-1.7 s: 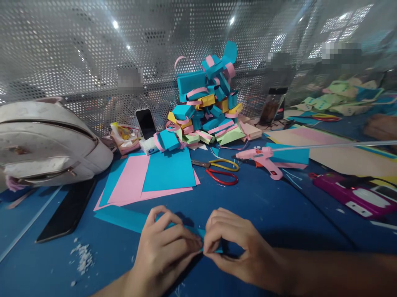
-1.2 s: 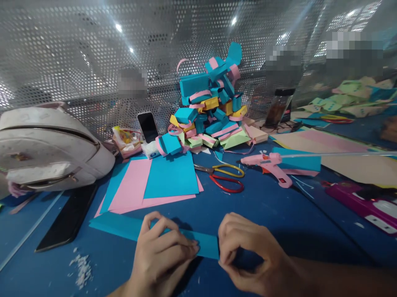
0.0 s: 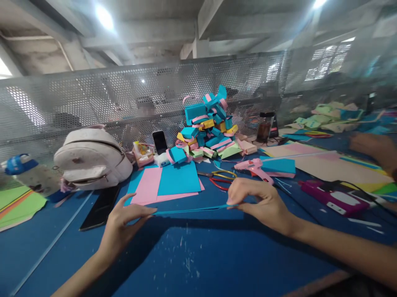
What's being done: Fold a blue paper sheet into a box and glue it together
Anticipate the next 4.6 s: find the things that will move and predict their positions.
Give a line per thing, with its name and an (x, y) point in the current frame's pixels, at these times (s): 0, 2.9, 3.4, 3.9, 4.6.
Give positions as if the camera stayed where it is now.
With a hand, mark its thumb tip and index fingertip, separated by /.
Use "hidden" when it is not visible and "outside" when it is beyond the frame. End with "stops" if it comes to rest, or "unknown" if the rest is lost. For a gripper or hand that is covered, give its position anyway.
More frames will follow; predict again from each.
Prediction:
creased blue paper sheet: (189, 212) (170, 212) (191, 207) (191, 206) (198, 226)
right hand: (229, 204)/(232, 207) (188, 213)/(179, 199) (185, 193)/(191, 195) (187, 193)/(180, 178) (183, 209)/(177, 184)

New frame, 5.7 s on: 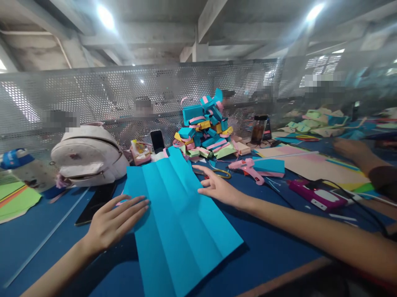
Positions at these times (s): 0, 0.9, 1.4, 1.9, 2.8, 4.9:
creased blue paper sheet: (177, 221) (183, 231) (178, 222) (175, 217) (171, 217) (170, 216)
left hand: (136, 216)/(150, 209) (151, 225)/(163, 219) (149, 239)/(162, 230) (142, 233)/(151, 233) (178, 267)/(188, 232) (169, 242)/(175, 216)
right hand: (197, 191)/(193, 169) (209, 209)/(198, 212) (215, 220)/(204, 225) (206, 210)/(229, 210) (190, 229)/(174, 206) unknown

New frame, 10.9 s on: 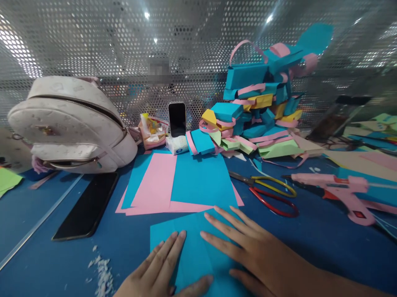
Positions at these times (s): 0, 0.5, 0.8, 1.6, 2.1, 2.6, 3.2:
creased blue paper sheet: (197, 257) (204, 278) (204, 278) (206, 282) (208, 280) (212, 281) (207, 270)
right hand: (229, 276)/(203, 236) (232, 275)/(200, 253) (233, 279)/(202, 256) (238, 286)/(206, 263) (240, 288)/(208, 265) (245, 287)/(212, 267) (248, 272)/(219, 261)

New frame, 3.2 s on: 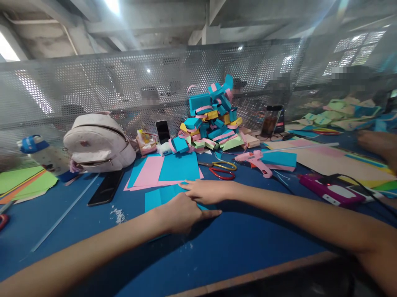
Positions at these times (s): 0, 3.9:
white tissue pack: (164, 149) (157, 155)
left hand: (191, 223)/(221, 211) (158, 155)/(151, 154)
right hand: (193, 200)/(181, 201) (160, 152)/(162, 154)

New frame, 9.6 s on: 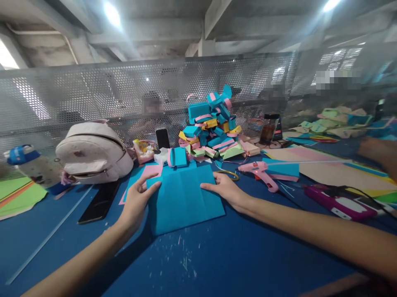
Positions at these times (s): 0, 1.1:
left hand: (163, 182)/(159, 176) (159, 187)/(146, 202)

